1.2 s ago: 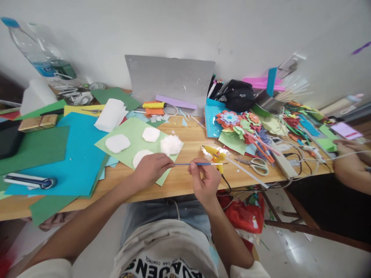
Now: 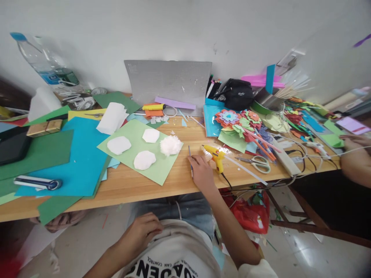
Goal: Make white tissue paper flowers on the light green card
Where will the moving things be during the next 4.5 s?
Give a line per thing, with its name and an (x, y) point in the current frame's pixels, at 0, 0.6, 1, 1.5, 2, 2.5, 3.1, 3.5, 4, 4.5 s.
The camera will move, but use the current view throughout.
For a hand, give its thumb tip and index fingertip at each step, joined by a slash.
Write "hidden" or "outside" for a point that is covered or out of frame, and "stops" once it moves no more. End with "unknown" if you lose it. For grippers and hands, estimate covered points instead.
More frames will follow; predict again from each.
small white tissue piece: hidden hidden hidden hidden hidden (171, 125) (180, 153) (169, 166) (166, 168) (171, 167)
left hand: (160, 227)/(163, 233) (134, 219)/(129, 230) unknown
right hand: (194, 166)/(187, 158) (196, 167)/(186, 158) (196, 168)/(186, 159) (196, 166)/(187, 158) (195, 165)/(187, 158) (197, 162)/(190, 155) (180, 152)/(179, 153) (190, 170)/(188, 172) (221, 169)/(227, 165) (212, 160)/(215, 162)

